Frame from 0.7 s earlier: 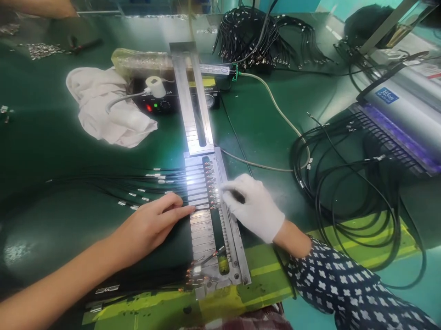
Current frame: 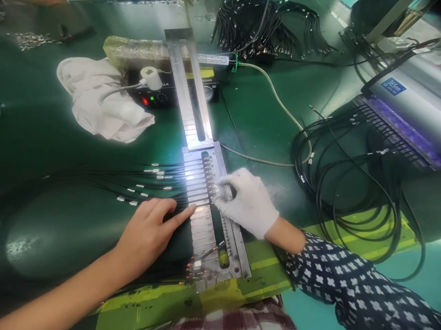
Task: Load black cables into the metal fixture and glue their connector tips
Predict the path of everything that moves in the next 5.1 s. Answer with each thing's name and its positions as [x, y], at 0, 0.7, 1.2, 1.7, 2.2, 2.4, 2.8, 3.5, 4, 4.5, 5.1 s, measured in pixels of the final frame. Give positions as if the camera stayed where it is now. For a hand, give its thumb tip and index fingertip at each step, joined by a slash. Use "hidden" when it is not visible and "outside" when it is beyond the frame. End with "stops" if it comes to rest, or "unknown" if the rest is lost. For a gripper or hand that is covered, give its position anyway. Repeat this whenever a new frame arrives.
black cable with metal connector tip: hidden [146, 251] [186, 229] [191, 211] [184, 210] [177, 215] [177, 215] [177, 215] hidden hidden hidden
black cable with metal connector tip: hidden hidden hidden hidden hidden hidden [113, 291] [178, 241] [188, 221] [189, 218] [173, 229]
left hand: [172, 215]/[193, 207] [127, 268]/[134, 268] [178, 234]/[186, 231] [188, 215]/[194, 213] [178, 228]/[197, 216] [163, 252]/[173, 242] [104, 294]/[105, 301] [176, 245]/[179, 237] [183, 223]/[199, 220] [184, 226]/[198, 219] [170, 267]/[172, 271]
right hand: [219, 196]/[216, 185] [217, 199]/[217, 185] [218, 192]/[217, 185] [221, 187]/[218, 185] [218, 203]/[217, 184] [220, 206]/[220, 186] [224, 203]/[222, 191] [225, 201]/[222, 189] [227, 197]/[222, 188] [226, 206]/[220, 188] [225, 204]/[220, 189]

